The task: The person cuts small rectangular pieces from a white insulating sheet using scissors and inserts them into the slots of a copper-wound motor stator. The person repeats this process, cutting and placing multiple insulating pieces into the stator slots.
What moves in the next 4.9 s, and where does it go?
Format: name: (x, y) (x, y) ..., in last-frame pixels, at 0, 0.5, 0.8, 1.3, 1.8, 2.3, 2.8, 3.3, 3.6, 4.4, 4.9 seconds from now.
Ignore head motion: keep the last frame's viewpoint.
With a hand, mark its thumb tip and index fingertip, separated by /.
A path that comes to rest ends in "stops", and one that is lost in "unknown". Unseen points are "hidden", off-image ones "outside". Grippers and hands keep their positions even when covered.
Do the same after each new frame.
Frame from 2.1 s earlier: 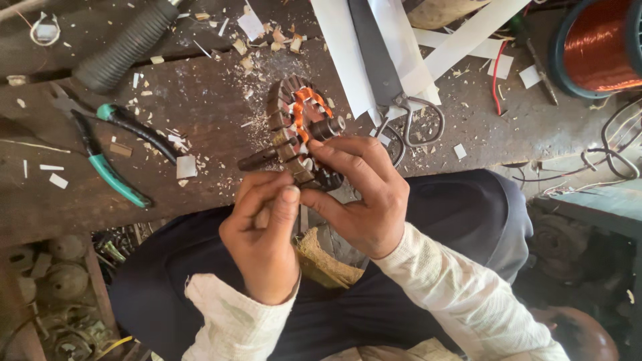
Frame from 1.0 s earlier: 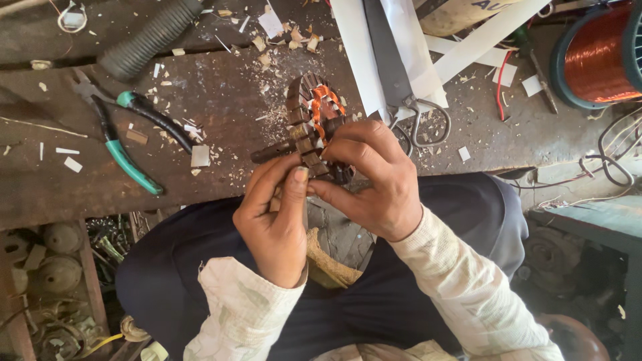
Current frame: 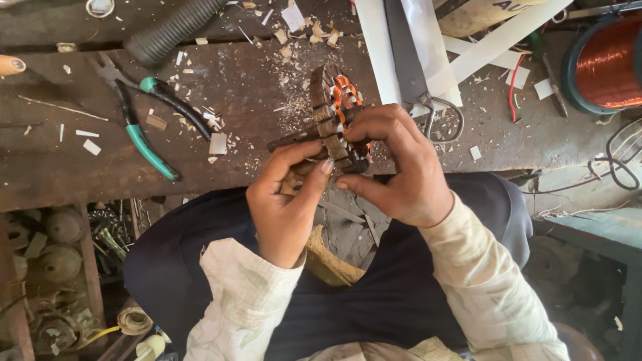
copper-wound motor stator: (337, 118) (338, 118) (339, 120) (339, 120) (340, 122) (339, 118) (342, 117) (342, 117) (342, 117) (346, 125) (351, 129)
small cream insulating piece: hidden hidden hidden hidden (328, 158) (280, 135) (355, 190) (361, 220) (357, 211) (352, 144) (353, 155)
left hand: (326, 166)/(319, 146) (346, 168)/(322, 139) (346, 170)/(325, 143) (346, 168)/(326, 142) (322, 153)/(316, 146) (279, 147)/(268, 143) (350, 193)/(341, 185) (348, 225)/(347, 215) (348, 214)/(348, 208) (349, 177)/(319, 113) (354, 181)/(327, 119)
right hand: (339, 183)/(354, 132) (365, 142)/(356, 129) (376, 139)/(359, 135) (375, 141)/(358, 138) (347, 179)/(355, 141) (340, 177)/(353, 129) (367, 194)/(366, 184) (386, 232)/(374, 215) (367, 218)/(372, 200) (360, 149)/(363, 134) (365, 162)/(359, 140)

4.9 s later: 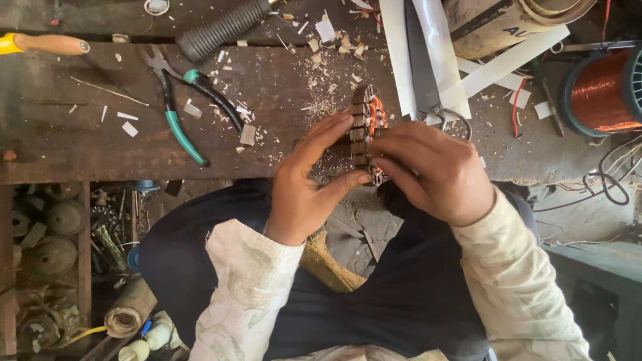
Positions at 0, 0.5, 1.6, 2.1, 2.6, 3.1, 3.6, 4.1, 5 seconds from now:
copper-wound motor stator: (368, 133) (367, 135) (405, 117) (404, 121) (366, 119) (363, 120) (385, 106) stops
long white insulating strip: (510, 61) (510, 61) (510, 61) (510, 61) (510, 61) (510, 61) (510, 61) (501, 58) (589, 139)
small cream insulating piece: (369, 155) (371, 155) (416, 144) hidden hidden hidden hidden hidden hidden
small off-white rectangular insulating piece: (248, 134) (248, 134) (248, 134) (248, 134) (248, 134) (248, 134) (241, 124) (271, 113) (495, 114)
left hand: (368, 180)/(348, 121) (369, 182)/(347, 122) (414, 140)/(417, 107) (399, 138)/(403, 107) (334, 127)/(334, 99) (340, 140)/(336, 123) (248, 123)/(226, 104) (271, 114)/(262, 102) (458, 120)/(458, 102)
right hand: (379, 163)/(376, 141) (381, 160)/(384, 147) (425, 161)/(442, 133) (405, 163)/(427, 135) (346, 158)/(376, 119) (348, 157)/(363, 125) (438, 123)/(453, 101) (466, 98)/(483, 88) (540, 138)/(536, 121)

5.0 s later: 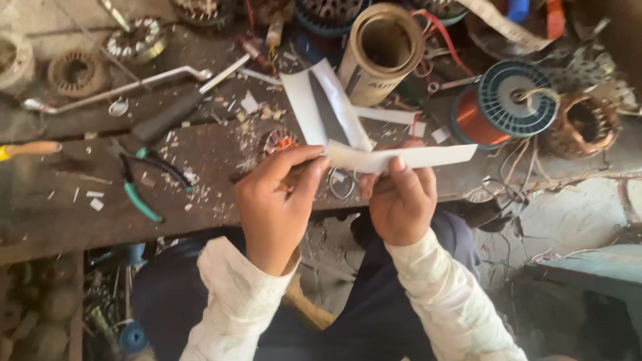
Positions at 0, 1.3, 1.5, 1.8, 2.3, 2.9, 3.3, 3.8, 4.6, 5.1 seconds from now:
large metal scissors: (335, 133) (335, 133) (335, 133) (335, 133) (335, 133) (335, 133) (335, 133) (350, 148) (356, 211) (363, 214)
long white insulating strip: (406, 157) (391, 183) (390, 175) (385, 166) (381, 168) (376, 174) (334, 150) (282, 138) (346, 158) (345, 158)
small off-white rectangular insulating piece: (336, 153) (329, 189) (327, 184) (327, 182) (326, 185) (330, 193) (300, 177) (262, 163) (326, 175) (332, 176)
left hand: (322, 162)/(318, 150) (318, 194)/(324, 183) (316, 192)/(321, 179) (315, 192)/(321, 178) (317, 192)/(320, 177) (323, 197)/(327, 187) (296, 185)/(296, 175) (263, 169)/(262, 160) (325, 181)/(324, 171) (330, 184)/(329, 174)
right hand: (404, 162)/(401, 150) (344, 192)/(350, 184) (343, 190)/(346, 182) (343, 188)/(343, 180) (343, 189)/(343, 182) (348, 194)/(348, 190) (355, 187)/(359, 162) (364, 179)/(370, 148) (371, 287)/(355, 223) (366, 285)/(359, 223)

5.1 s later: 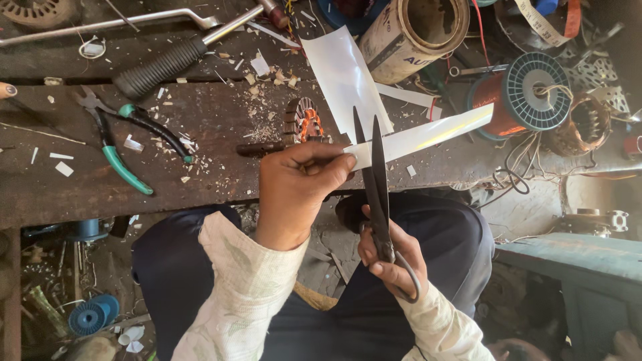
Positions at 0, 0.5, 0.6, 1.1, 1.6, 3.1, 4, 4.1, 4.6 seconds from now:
large metal scissors: (378, 199) (375, 197) (376, 197) (378, 136) (391, 138) (362, 203) (368, 131) (364, 131) (348, 111)
long white insulating strip: (421, 136) (425, 128) (392, 107) stops
small off-white rectangular insulating piece: (357, 155) (353, 156) (355, 157) (353, 188) (354, 179) (341, 165) (238, 134) stops
small white rectangular insulating piece: hidden hidden hidden hidden hidden hidden (214, 116) (210, 116) (310, 141)
left hand: (348, 164)/(346, 153) (347, 163)/(344, 152) (348, 163)/(346, 152) (341, 193)/(344, 181) (347, 196)/(345, 174) (330, 171)/(328, 156) (207, 118)/(200, 113) (209, 121)/(197, 112) (297, 144)/(292, 135)
right hand: (374, 272)/(365, 207) (367, 263)/(367, 208) (365, 261)/(367, 207) (364, 189)/(386, 121) (365, 186)/(377, 133) (356, 274)/(345, 220) (372, 159)/(380, 132) (373, 159)/(378, 130) (309, 147)/(316, 126)

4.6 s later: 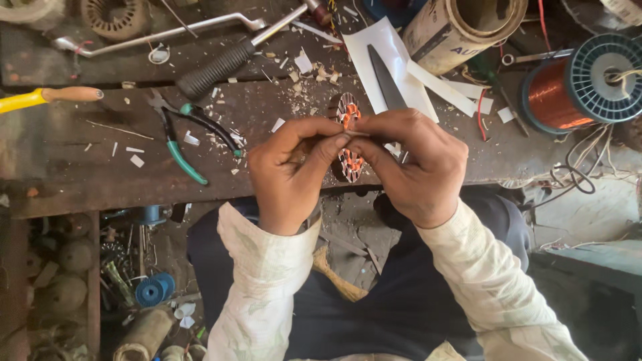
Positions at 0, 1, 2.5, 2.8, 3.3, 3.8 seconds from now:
small white rectangular insulating piece: (353, 133) (338, 137) (360, 173) (380, 175) (390, 188) hidden
left hand: (340, 136)/(335, 127) (331, 138)/(329, 131) (350, 170)/(352, 166) (373, 172)/(369, 168) (384, 181)/(385, 184) (402, 197)/(393, 195)
right hand: (352, 140)/(362, 119) (346, 138)/(355, 128) (370, 167)/(380, 161) (385, 174)/(398, 165) (399, 187)/(404, 175) (401, 210)/(415, 199)

